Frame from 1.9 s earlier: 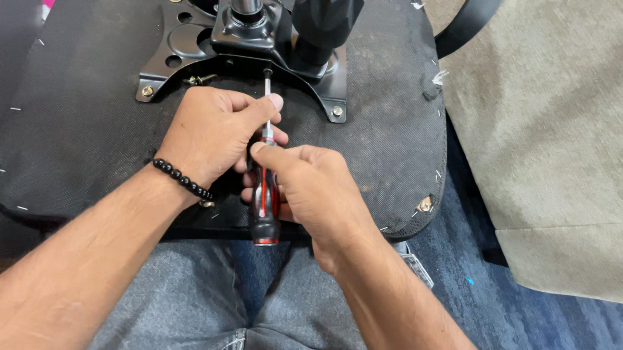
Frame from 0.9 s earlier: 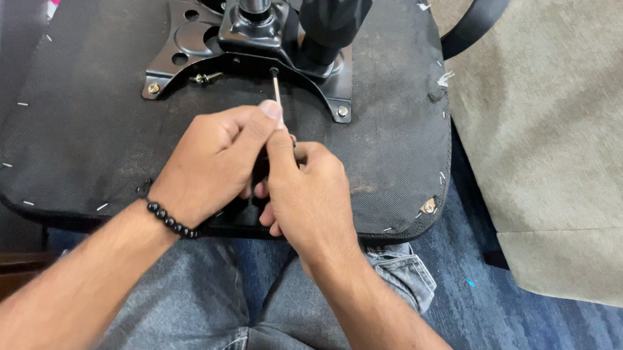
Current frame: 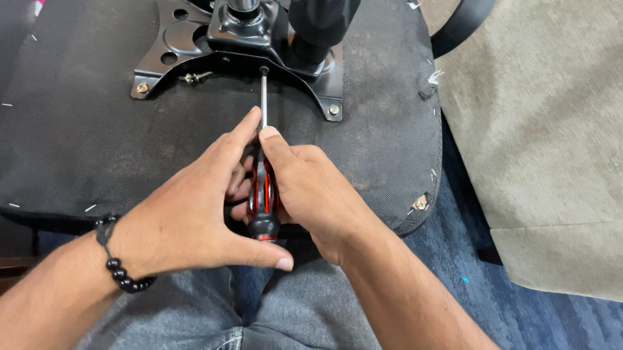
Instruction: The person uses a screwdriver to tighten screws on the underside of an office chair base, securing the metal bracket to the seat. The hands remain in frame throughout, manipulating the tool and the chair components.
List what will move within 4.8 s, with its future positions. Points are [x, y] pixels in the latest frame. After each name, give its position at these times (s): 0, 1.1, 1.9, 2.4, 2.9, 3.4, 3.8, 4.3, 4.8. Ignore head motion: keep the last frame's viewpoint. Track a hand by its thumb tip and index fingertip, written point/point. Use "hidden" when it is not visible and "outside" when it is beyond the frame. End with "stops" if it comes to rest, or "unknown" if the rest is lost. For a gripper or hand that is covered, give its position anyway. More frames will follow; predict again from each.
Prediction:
left hand: [283, 266]/[254, 107] [282, 249]/[220, 113] [291, 250]/[255, 166] [291, 252]/[257, 150] [294, 254]/[256, 152] [299, 260]/[259, 147] [292, 247]/[252, 164] [287, 251]/[259, 147] [288, 250]/[261, 152]
right hand: [270, 126]/[240, 181] [259, 127]/[235, 156] [287, 130]/[242, 150] [264, 132]/[248, 168] [261, 126]/[260, 165] [273, 121]/[248, 164] [247, 126]/[259, 164] [268, 122]/[241, 158] [259, 125]/[254, 159]

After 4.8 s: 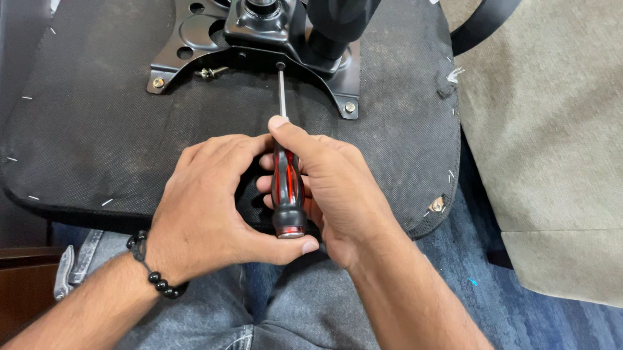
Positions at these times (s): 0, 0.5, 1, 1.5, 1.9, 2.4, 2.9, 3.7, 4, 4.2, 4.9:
left hand: [305, 247]/[279, 146] [308, 247]/[279, 153] [300, 245]/[273, 145] [293, 246]/[269, 122] [296, 246]/[271, 135] [291, 246]/[273, 141] [292, 247]/[275, 139] [315, 263]/[272, 123] [313, 273]/[267, 120] [318, 266]/[278, 122] [306, 231]/[271, 126]
right hand: [281, 118]/[273, 153] [279, 128]/[280, 166] [279, 121]/[266, 167] [286, 116]/[261, 160] [271, 121]/[276, 160] [275, 122]/[275, 161] [278, 120]/[276, 164] [292, 123]/[251, 169] [294, 120]/[248, 172] [281, 119]/[261, 163] [279, 124]/[257, 164]

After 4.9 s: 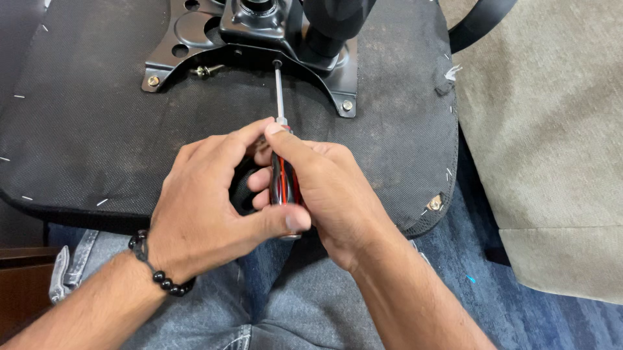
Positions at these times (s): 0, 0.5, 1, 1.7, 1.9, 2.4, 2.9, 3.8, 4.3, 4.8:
left hand: [306, 231]/[270, 126] [317, 263]/[275, 134] [315, 261]/[273, 118] [311, 262]/[269, 121] [307, 267]/[270, 121] [306, 249]/[269, 119] [297, 249]/[256, 113] [296, 251]/[265, 115] stops
right hand: [278, 123]/[256, 163] [271, 117]/[257, 164] [287, 112]/[255, 161] [299, 120]/[263, 164] [301, 119]/[263, 163] [272, 120]/[272, 160] [274, 124]/[280, 158] [278, 121]/[261, 167] [268, 128]/[286, 156] [288, 120]/[278, 162]

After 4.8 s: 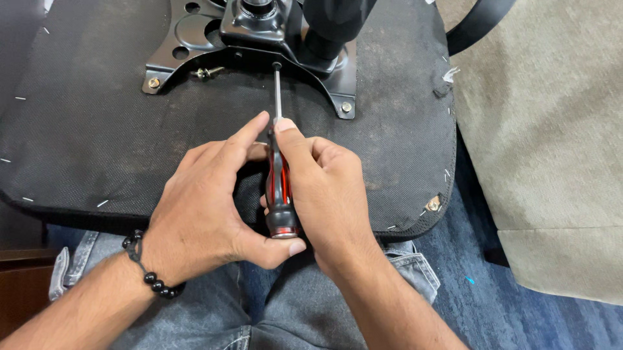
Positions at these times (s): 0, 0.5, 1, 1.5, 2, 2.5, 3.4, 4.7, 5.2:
red and black screwdriver: [277, 169] [271, 164] [265, 168] [272, 167] [277, 167] [273, 167] [269, 179] [278, 176] [278, 170]
left hand: [293, 251]/[259, 116] [289, 241]/[263, 112] [300, 268]/[263, 129] [305, 258]/[271, 120] [307, 254]/[273, 122] [301, 236]/[262, 123] [311, 256]/[271, 132] [304, 254]/[271, 124] [310, 260]/[269, 122]
right hand: [285, 121]/[275, 163] [276, 112]/[256, 157] [267, 117]/[253, 164] [277, 115]/[253, 162] [284, 116]/[252, 157] [283, 119]/[248, 161] [256, 128]/[264, 181] [274, 123]/[259, 165] [293, 122]/[259, 165]

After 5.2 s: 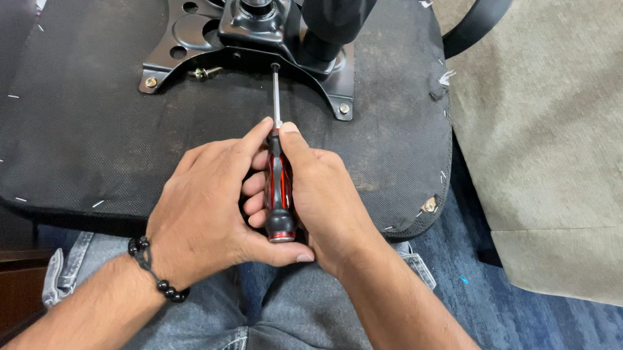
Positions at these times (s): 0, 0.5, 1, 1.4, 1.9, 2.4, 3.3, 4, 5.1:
red and black screwdriver: [277, 171] [270, 174] [268, 177] [270, 176] [274, 171] [269, 176] [269, 181] [270, 181] [276, 173]
left hand: [308, 262]/[268, 124] [301, 247]/[267, 123] [304, 254]/[267, 127] [301, 252]/[264, 129] [301, 258]/[263, 128] [302, 253]/[266, 128] [300, 248]/[268, 128] stops
right hand: [292, 124]/[258, 166] [279, 127]/[272, 166] [270, 129]/[275, 162] [273, 123]/[266, 164] [288, 121]/[268, 169] [272, 126]/[267, 163] [262, 132]/[263, 171] [262, 136]/[263, 171] [269, 130]/[266, 160]

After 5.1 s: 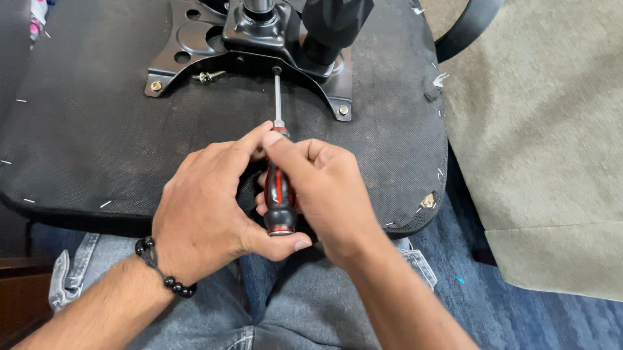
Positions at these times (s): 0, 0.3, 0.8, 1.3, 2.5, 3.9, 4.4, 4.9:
red and black screwdriver: [278, 173] [278, 172] [277, 174] [275, 173] [284, 176] [282, 175] [277, 176] [289, 139]
left hand: [304, 246]/[271, 127] [306, 248]/[273, 135] [306, 249]/[274, 134] [301, 247]/[268, 134] [305, 251]/[271, 140] [306, 250]/[281, 134] [298, 246]/[273, 134] [303, 237]/[281, 130]
right hand: [273, 132]/[269, 161] [272, 134]/[268, 167] [271, 134]/[260, 169] [273, 127]/[279, 158] [275, 127]/[271, 157] [274, 128]/[254, 166] [285, 138]/[267, 172] [285, 139]/[268, 167]

